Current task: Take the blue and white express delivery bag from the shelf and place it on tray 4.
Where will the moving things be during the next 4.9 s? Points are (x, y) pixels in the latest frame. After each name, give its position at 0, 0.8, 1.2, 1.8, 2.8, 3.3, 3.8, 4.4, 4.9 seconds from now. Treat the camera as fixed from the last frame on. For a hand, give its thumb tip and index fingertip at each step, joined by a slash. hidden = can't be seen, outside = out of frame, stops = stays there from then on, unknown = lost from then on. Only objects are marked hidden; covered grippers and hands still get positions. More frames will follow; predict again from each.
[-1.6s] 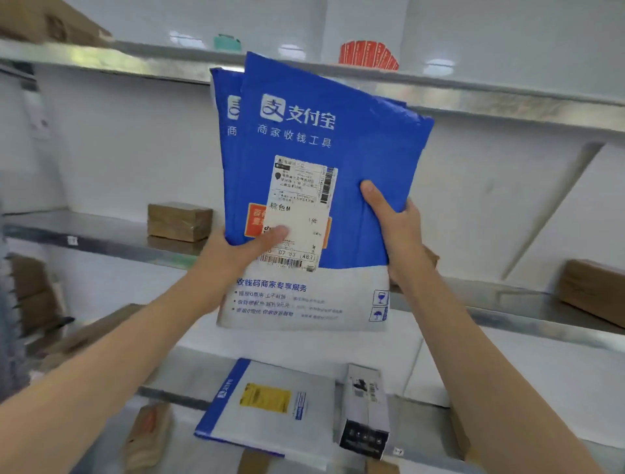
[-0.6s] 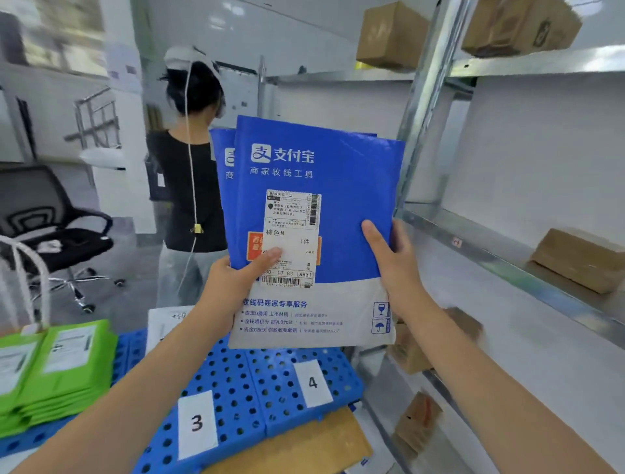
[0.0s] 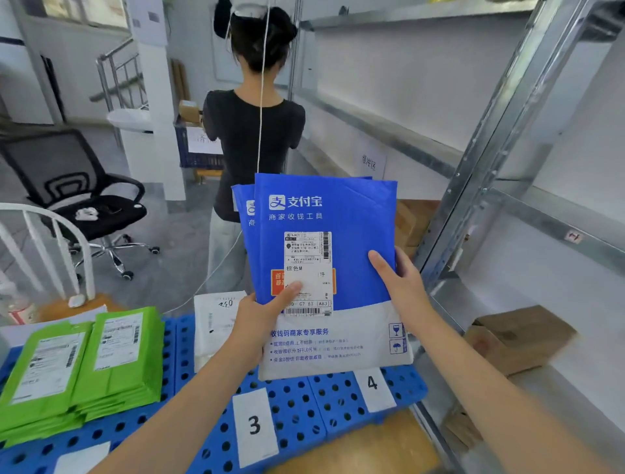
stack of blue Alipay mailers with white label: (327, 277) (330, 282) (324, 306) (320, 323) (322, 312) stops
left hand: (301, 283)/(294, 283) (327, 275)/(319, 278) (315, 296)/(310, 302) (309, 310)/(299, 318) (369, 324)/(363, 299) (533, 437)/(531, 388) outside outside outside
right hand: (372, 251)/(372, 242) (360, 252)/(358, 252) (347, 276)/(345, 279) (340, 295)/(346, 292) (410, 347)/(420, 327) outside/(606, 458) outside outside outside

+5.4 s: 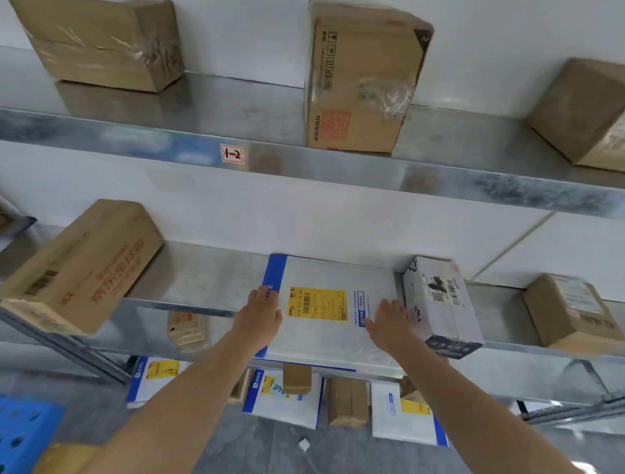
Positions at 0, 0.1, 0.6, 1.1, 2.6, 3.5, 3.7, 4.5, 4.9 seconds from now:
white and blue mailer with plain yellow label: (330, 315) (330, 315) (313, 323) (321, 307) outside outside outside outside outside
left hand: (280, 304)/(276, 291) (278, 303)/(273, 288) (261, 303)/(245, 299) (221, 302)/(228, 300) outside outside outside outside outside
right hand: (365, 317)/(385, 305) (365, 314)/(390, 301) (349, 323)/(380, 319) (378, 311)/(386, 318) outside outside outside outside outside

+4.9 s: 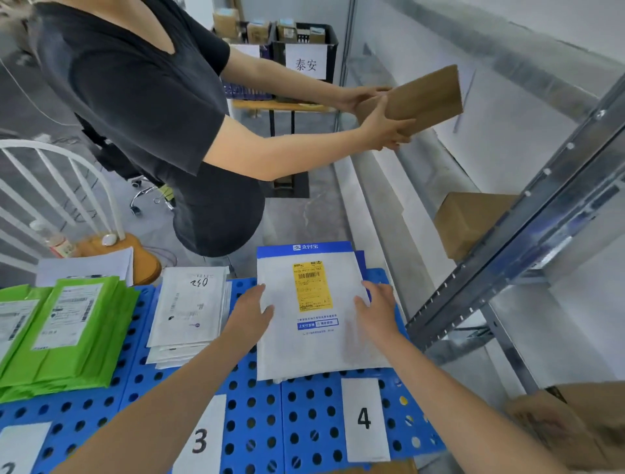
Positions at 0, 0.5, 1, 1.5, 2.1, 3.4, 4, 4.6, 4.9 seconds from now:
white and blue mailer with plain yellow label: (315, 310) (336, 304) stops
left hand: (272, 305)/(265, 284) (320, 244)/(318, 215) (398, 371)/(416, 307) outside unknown
right hand: (357, 296)/(361, 283) (368, 266)/(382, 229) (478, 446)/(531, 392) unknown

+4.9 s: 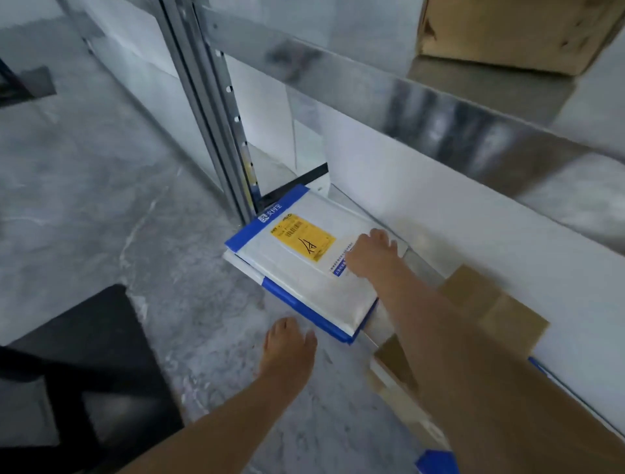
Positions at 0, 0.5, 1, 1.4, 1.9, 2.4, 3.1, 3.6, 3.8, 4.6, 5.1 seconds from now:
white and blue mailer bundle with hand-marked yellow label: (312, 259) (305, 263) (279, 297) (244, 313) (209, 398) hidden hidden hidden hidden hidden hidden
left hand: (309, 326)/(295, 314) (284, 270)/(292, 277) (244, 282)/(250, 283) (217, 296)/(222, 301) (126, 314)/(166, 344) unknown
right hand: (352, 253)/(365, 237) (351, 268)/(375, 233) (302, 269)/(337, 256) (284, 265)/(329, 270) (310, 313)/(336, 314) unknown

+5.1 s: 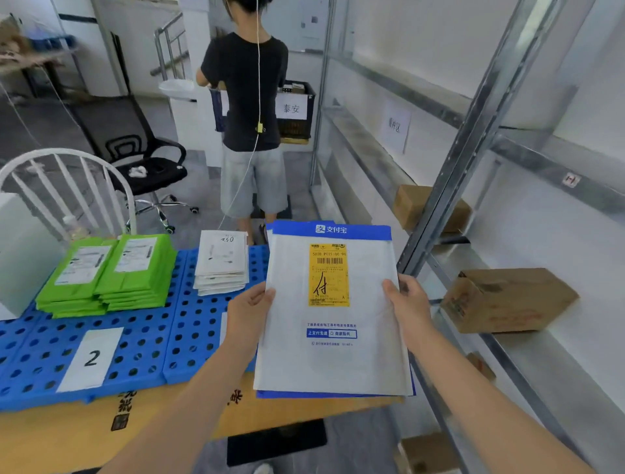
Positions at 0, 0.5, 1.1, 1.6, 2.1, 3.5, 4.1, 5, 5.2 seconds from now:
white and blue mailer bundle with hand-marked yellow label: (332, 309) (313, 248) (312, 241) (313, 250) stops
left hand: (273, 289)/(277, 282) (266, 236)/(272, 231) (271, 233)/(279, 229) (275, 239)/(284, 235) (286, 220)/(283, 214) (482, 366)/(497, 330) outside outside outside
right hand: (386, 278)/(389, 276) (353, 226)/(356, 224) (344, 222)/(340, 221) (341, 233)/(340, 230) (325, 218)/(326, 213) (546, 430)/(568, 412) outside outside outside

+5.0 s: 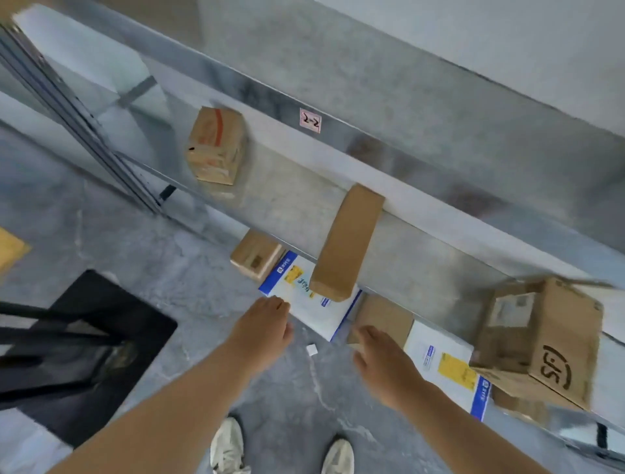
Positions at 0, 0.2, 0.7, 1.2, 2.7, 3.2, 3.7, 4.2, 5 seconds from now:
white and blue mailer with blue sticky note: (311, 293) (311, 293) (311, 293) (310, 296) (201, 358) outside hidden hidden hidden
left hand: (290, 317)/(286, 309) (293, 325)/(289, 315) (286, 327)/(281, 326) (282, 296)/(281, 299) (126, 364)/(128, 341) outside unknown
right hand: (354, 346)/(354, 328) (343, 335)/(344, 318) (329, 291)/(335, 279) (323, 276)/(332, 269) (238, 315)/(245, 306) (168, 332)/(188, 300) unknown

